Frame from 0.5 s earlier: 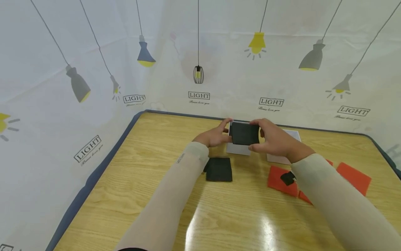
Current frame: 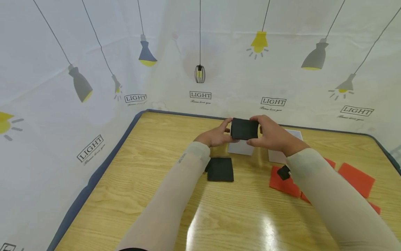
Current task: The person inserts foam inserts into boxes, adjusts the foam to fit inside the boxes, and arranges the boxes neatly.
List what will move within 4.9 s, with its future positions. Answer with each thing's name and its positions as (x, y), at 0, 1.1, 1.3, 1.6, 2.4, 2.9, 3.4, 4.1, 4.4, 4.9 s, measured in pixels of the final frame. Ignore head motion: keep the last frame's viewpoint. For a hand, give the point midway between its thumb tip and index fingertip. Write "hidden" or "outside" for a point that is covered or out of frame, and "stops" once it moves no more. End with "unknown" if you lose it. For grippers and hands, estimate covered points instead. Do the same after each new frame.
right hand: (247, 130) (245, 129) (246, 128) (243, 135) (240, 143) (239, 144) (239, 141) (237, 143) stops

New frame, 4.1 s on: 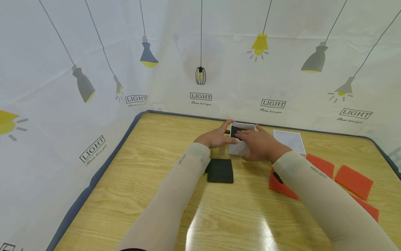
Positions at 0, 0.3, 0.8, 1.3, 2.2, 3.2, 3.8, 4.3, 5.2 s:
right hand: (237, 145) (239, 146) (238, 147) (236, 142) (231, 154) (228, 157) (228, 161) (228, 164) (227, 168)

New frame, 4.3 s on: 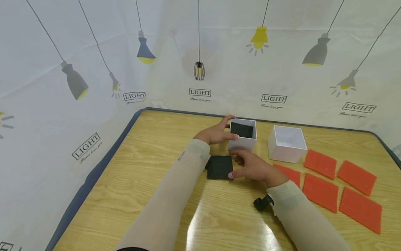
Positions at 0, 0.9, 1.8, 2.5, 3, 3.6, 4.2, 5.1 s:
black foam square: (220, 167) (220, 168) (222, 165) (233, 165) (240, 157) (243, 144) (244, 128) (243, 126)
right hand: (228, 161) (227, 166) (228, 164) (239, 163) (247, 156) (250, 145) (251, 131) (248, 127)

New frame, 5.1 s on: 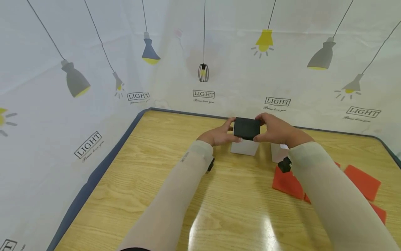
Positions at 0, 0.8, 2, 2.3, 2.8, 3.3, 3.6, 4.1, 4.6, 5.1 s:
right hand: (252, 129) (250, 130) (247, 143) (244, 141) (238, 141) (241, 143) (243, 142) (244, 143) (245, 144) (250, 141)

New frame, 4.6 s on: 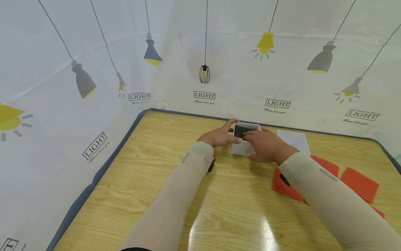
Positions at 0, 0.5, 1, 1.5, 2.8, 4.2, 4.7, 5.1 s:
left hand: (239, 129) (240, 129) (240, 129) (241, 125) (288, 137) (284, 138) stops
right hand: (245, 145) (251, 143) (265, 151) (282, 159) (292, 169) (303, 170) (299, 170) (294, 174)

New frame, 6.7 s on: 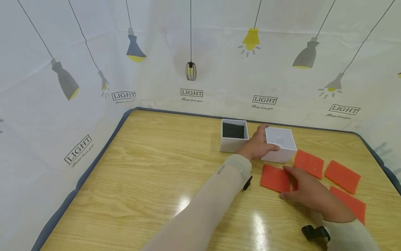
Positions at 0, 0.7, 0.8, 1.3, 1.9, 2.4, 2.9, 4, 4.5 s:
red foam sheet: (276, 179) (276, 180) (276, 180) (277, 177) (282, 172) (291, 161) (291, 146) (281, 135) (280, 136)
right hand: (277, 178) (277, 178) (276, 178) (277, 175) (283, 170) (293, 159) (293, 144) (282, 135) (281, 134)

